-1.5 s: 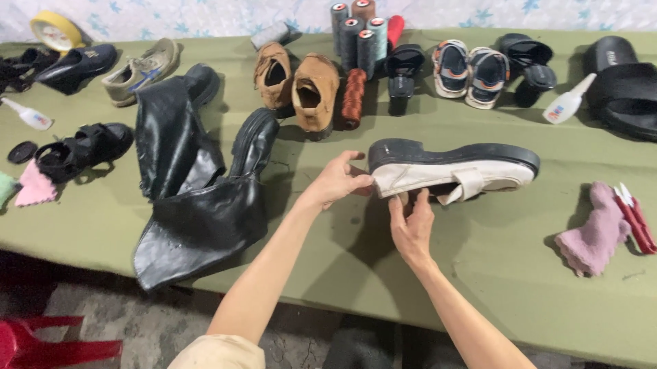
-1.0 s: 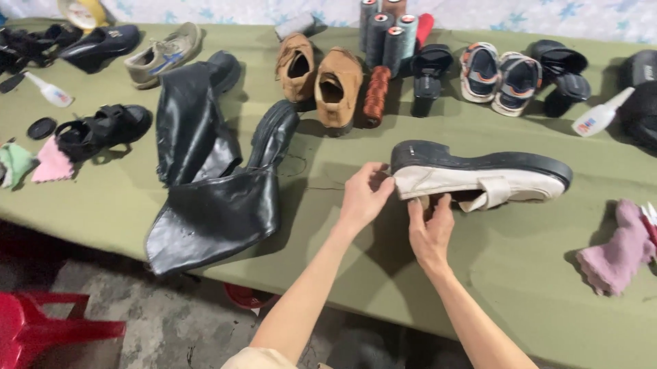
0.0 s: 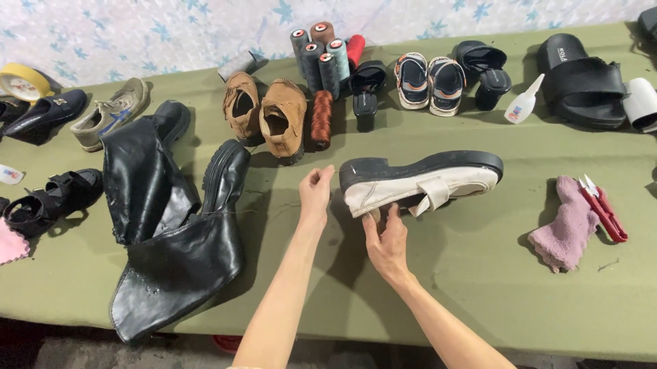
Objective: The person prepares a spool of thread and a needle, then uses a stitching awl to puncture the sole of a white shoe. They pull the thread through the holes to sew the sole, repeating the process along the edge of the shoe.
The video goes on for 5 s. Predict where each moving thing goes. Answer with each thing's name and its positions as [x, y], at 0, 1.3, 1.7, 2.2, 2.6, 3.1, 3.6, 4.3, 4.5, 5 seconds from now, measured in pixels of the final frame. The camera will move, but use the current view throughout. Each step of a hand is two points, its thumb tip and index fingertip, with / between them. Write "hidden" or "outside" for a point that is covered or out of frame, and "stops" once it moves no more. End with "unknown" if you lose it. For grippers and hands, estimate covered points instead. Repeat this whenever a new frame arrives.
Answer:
white loafer with black sole: [421, 182] [416, 175] [417, 181] [421, 170] [421, 163] [419, 161] [419, 159] [420, 159] [420, 159] [419, 153]
wooden-handled stitching awl: [376, 214] hidden hidden hidden hidden hidden hidden hidden [392, 211] [373, 184]
left hand: [330, 167]/[326, 182] [335, 187]/[337, 174] [333, 192]/[338, 179] [348, 206]/[343, 176] [364, 204]/[344, 175] [365, 201]/[345, 177] [320, 169]/[329, 175] [353, 197]/[341, 181] [371, 203]/[342, 179] [356, 179]/[346, 173]
right hand: [371, 217]/[378, 212] [360, 211]/[358, 216] [361, 211]/[370, 224] [365, 190]/[367, 206] [373, 181]/[377, 189] [370, 184]/[379, 189] [369, 183]/[378, 191] [366, 181]/[386, 190] [376, 188]/[384, 198] [380, 186]/[386, 201]

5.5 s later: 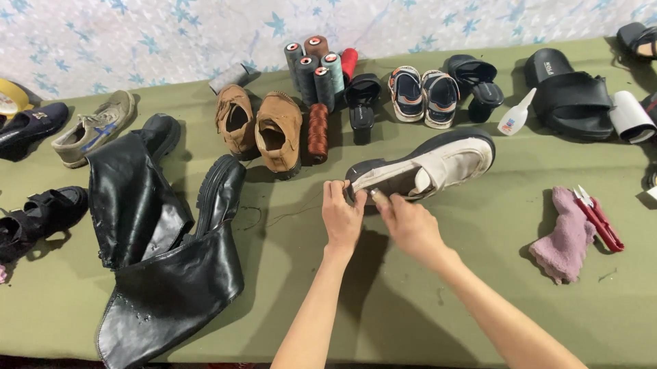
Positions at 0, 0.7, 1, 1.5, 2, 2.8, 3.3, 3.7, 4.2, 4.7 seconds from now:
white loafer with black sole: [421, 165] [423, 173] [423, 174] [424, 174] [402, 207] [405, 195] [405, 195] [409, 195] [397, 206] [397, 206]
wooden-handled stitching awl: [377, 197] [380, 206] [379, 212] [380, 213] [406, 254] [407, 240] [426, 238] [422, 237] [440, 239] [456, 230]
length of dark thread: [298, 212] [295, 220] [294, 220] [295, 219] [307, 203] [324, 179] [306, 202] [306, 202] [310, 197] [314, 193]
left hand: [356, 190]/[347, 189] [359, 192]/[347, 192] [359, 192]/[347, 192] [360, 192]/[347, 191] [329, 179]/[326, 181] [307, 182]/[317, 184] [262, 221]/[240, 196] [375, 205]/[376, 190] [350, 189]/[348, 158] [294, 213]/[286, 201]
right hand: [383, 204]/[389, 216] [380, 217]/[395, 222] [387, 207]/[380, 225] [387, 211]/[378, 228] [411, 257]/[425, 275] [408, 256]/[410, 248] [430, 248]/[422, 247] [430, 247]/[419, 249] [446, 243]/[437, 243] [446, 197]/[451, 172]

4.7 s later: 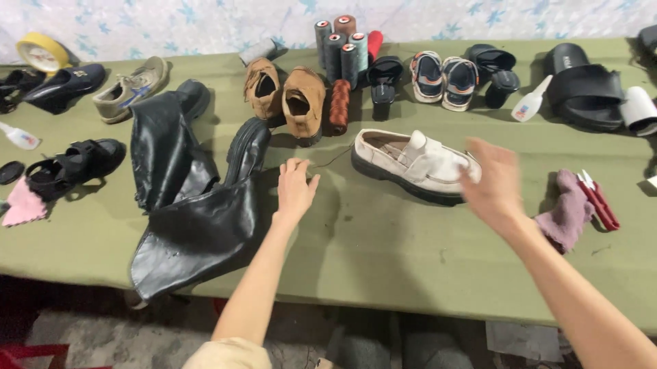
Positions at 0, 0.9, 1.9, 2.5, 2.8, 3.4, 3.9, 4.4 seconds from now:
wooden-handled stitching awl: [467, 196] [498, 184] stops
length of dark thread: [334, 160] [332, 160] [333, 166] [338, 167] [336, 167] [344, 168] [330, 169] [321, 177]
left hand: [314, 176]/[307, 165] [306, 172]/[307, 175] [282, 169]/[284, 169] [279, 168]/[281, 169] [277, 168]/[280, 168] [275, 166]/[280, 167] [277, 164]/[285, 165] [273, 162]/[279, 169]
right hand: [459, 167]/[466, 145] [399, 134]/[398, 133] [445, 129]/[440, 122] [447, 134]/[440, 121] [446, 133]/[447, 111] [499, 115]/[496, 98] [429, 136]/[430, 103] [347, 208]/[343, 155]

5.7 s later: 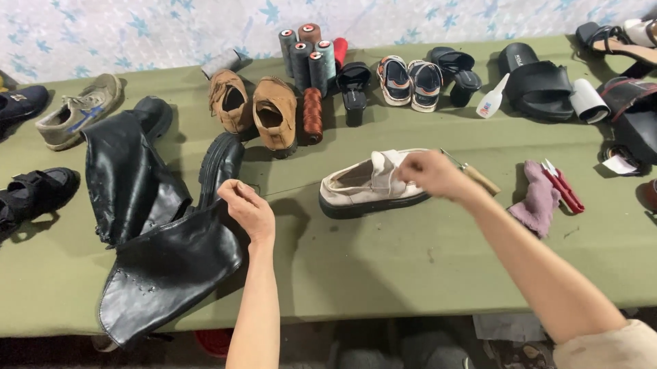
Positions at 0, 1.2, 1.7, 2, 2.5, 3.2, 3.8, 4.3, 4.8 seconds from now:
length of dark thread: [308, 184] [385, 175] [380, 175] [364, 180] [303, 203] [272, 214] [272, 214] [254, 224] [417, 268]
left hand: [238, 186]/[240, 185] [349, 197]/[331, 183] [233, 189]/[233, 185] [133, 182]/[136, 177] [278, 207]/[277, 192] [310, 198]/[312, 197] [344, 194]/[323, 185] [312, 186]/[307, 187] [308, 175]/[283, 156]
right hand: [395, 172]/[398, 175] [434, 124]/[423, 105] [471, 141]/[453, 129] [475, 135]/[463, 121] [431, 149]/[427, 130] [357, 215]/[357, 195] [358, 213]/[360, 197] [358, 207]/[360, 195] [357, 201]/[357, 182]

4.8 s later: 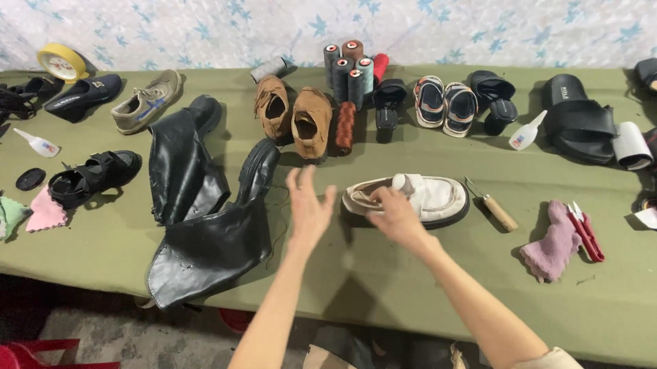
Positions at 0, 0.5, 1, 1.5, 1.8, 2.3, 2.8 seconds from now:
white loafer with black sole: [407, 201] [399, 202] [399, 215] [386, 244] [399, 228] [409, 229] [411, 228]
wooden-handled stitching awl: [495, 208] [495, 208] [495, 208] [495, 208] [495, 208] [495, 208] [499, 190]
left hand: [331, 190]/[312, 169] [356, 201]/[338, 196] [346, 189]/[344, 183] [340, 197]/[342, 195] [332, 204]/[341, 197] [353, 213]/[352, 204] [357, 213]/[353, 205]
right hand: [374, 215]/[376, 198] [403, 189]/[422, 187] [396, 196]/[421, 177] [364, 205]/[365, 204] [370, 194]/[364, 194] [420, 188]/[422, 183] [501, 205]/[510, 208]

